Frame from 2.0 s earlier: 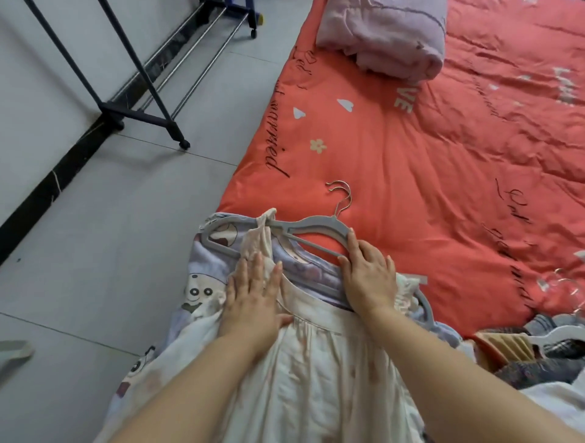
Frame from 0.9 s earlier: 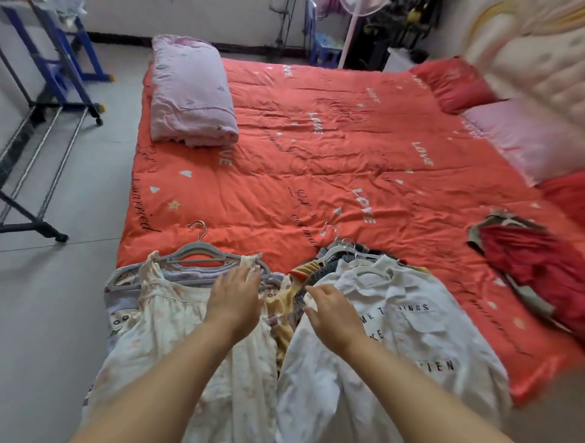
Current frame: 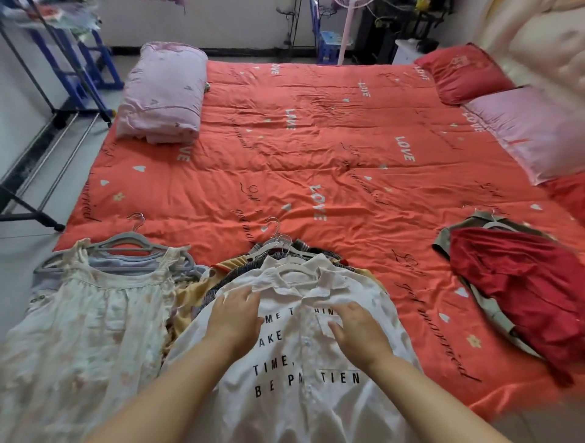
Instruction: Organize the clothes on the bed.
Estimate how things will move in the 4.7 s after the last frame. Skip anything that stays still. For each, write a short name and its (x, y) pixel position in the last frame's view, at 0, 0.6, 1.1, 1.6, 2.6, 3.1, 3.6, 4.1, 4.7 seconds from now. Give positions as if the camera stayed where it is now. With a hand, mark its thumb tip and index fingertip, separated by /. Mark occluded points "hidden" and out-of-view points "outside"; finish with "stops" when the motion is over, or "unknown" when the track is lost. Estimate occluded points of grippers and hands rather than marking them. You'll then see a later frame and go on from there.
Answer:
white lettered shirts on hangers: (297, 356) (297, 356) (292, 332) (296, 326) (297, 340) (300, 363) (314, 372) (473, 439) outside
left hand: (266, 308)/(263, 283) (270, 282)/(263, 266) (260, 295)/(264, 283) (284, 279)/(285, 277) (296, 283)/(285, 258) (298, 294)/(290, 281) (306, 301)/(303, 280) (505, 336)/(504, 293) outside
right hand: (328, 318)/(325, 302) (297, 273)/(299, 263) (296, 273)/(297, 267) (295, 258)/(295, 258) (306, 276)/(306, 271) (303, 311)/(300, 289) (337, 293)/(332, 281) (550, 348)/(537, 306) outside

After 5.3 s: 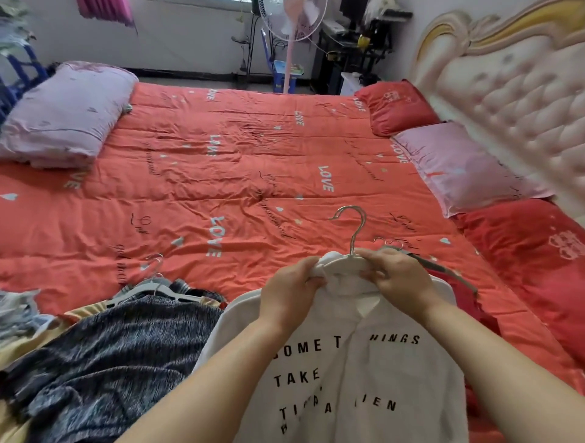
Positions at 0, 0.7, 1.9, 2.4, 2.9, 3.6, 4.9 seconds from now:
white lettered shirts on hangers: (343, 365) (300, 303) (285, 308) stops
dark speckled top on hanger: (110, 365) (110, 365) (110, 365) (131, 370) (119, 355) (33, 273) (520, 344)
left hand: (323, 274)/(322, 259) (277, 268)/(271, 244) (183, 310)/(170, 292) (137, 320)/(128, 300) (99, 303)/(90, 282) outside (460, 297)/(475, 267)
right hand: (362, 273)/(352, 248) (304, 245)/(295, 235) (216, 304)/(214, 293) (156, 281)/(163, 274) (123, 261)/(121, 262) (93, 227)/(101, 179) (575, 311)/(556, 273)

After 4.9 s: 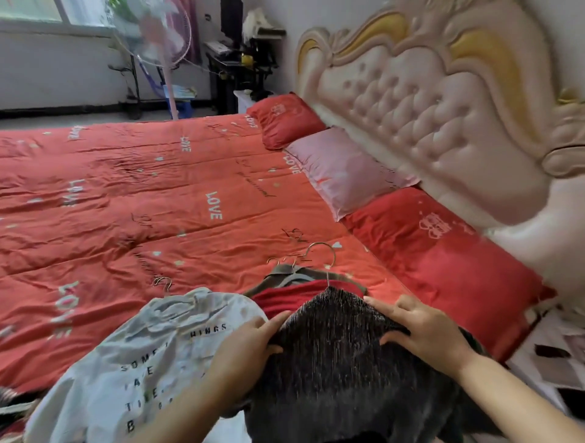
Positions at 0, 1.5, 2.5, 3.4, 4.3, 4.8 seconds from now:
dark speckled top on hanger: (343, 375) (310, 323) (310, 323) (310, 323) hidden hidden
left hand: (282, 337)/(294, 299) (269, 305)/(259, 285) outside outside outside outside
right hand: (373, 329)/(361, 288) (292, 298)/(292, 282) outside outside outside outside

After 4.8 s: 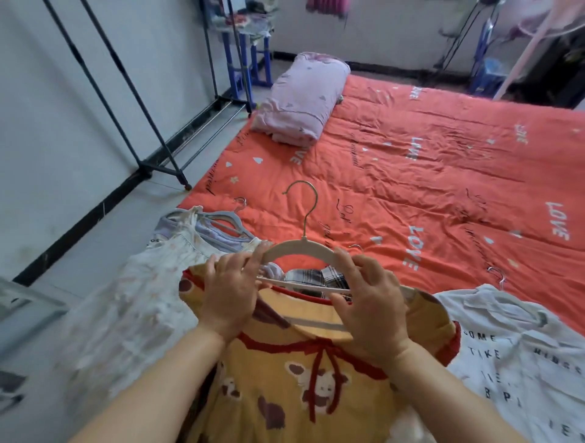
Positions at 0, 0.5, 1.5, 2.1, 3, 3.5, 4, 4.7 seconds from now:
yellow red-trimmed nightgown on hanger: (306, 384) outside hidden outside (194, 282) (203, 298) (187, 281) (187, 281)
left hand: (253, 275)/(261, 238) outside unknown
right hand: (327, 301)/(336, 250) outside/(85, 354) unknown

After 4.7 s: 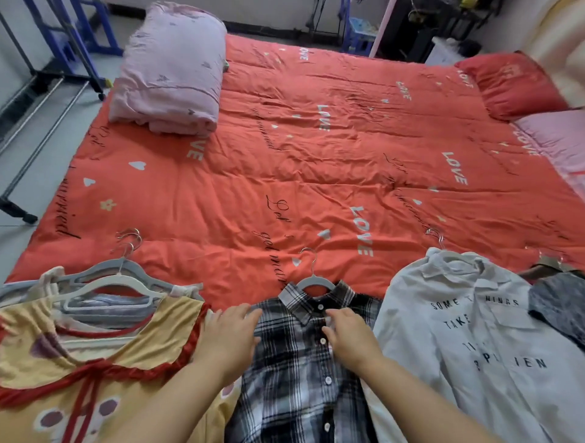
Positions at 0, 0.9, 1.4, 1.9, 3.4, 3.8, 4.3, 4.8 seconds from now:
black plaid shirt on hanger: (306, 375) (323, 375) outside hidden outside outside (502, 321) (464, 333)
left hand: (262, 328)/(264, 297) (270, 311)/(271, 279) outside unknown
right hand: (323, 322)/(325, 306) (333, 282)/(327, 263) unknown

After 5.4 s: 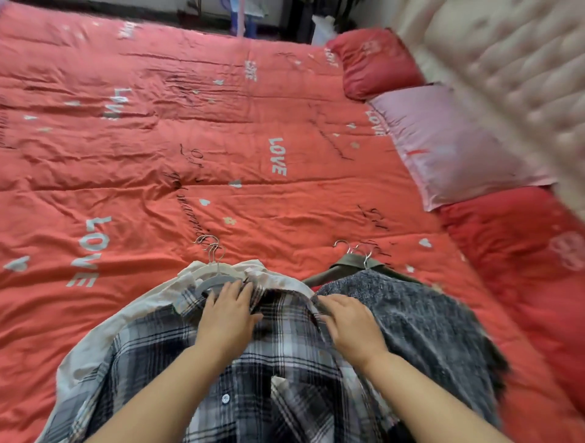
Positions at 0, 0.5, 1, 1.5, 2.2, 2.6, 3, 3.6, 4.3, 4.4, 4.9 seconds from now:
dark speckled top on hanger: (420, 347) (420, 347) (393, 330) (394, 330) (382, 315) (392, 319) (431, 314) outside hidden hidden hidden
red and olive garments on hangers: (347, 268) (347, 268) (347, 268) (347, 268) (344, 261) (356, 262) (399, 248) (570, 201) hidden hidden hidden
left hand: (262, 306)/(252, 274) (356, 294)/(348, 268) (351, 289)/(339, 278) (352, 299)/(345, 285) (345, 283)/(326, 256) (353, 294)/(340, 257) (382, 306)/(373, 257) outside unknown
right hand: (320, 309)/(315, 288) (399, 290)/(395, 274) (377, 301)/(381, 282) (381, 283)/(381, 267) (369, 288)/(374, 250) (385, 304)/(390, 257) (435, 299)/(441, 242) outside unknown

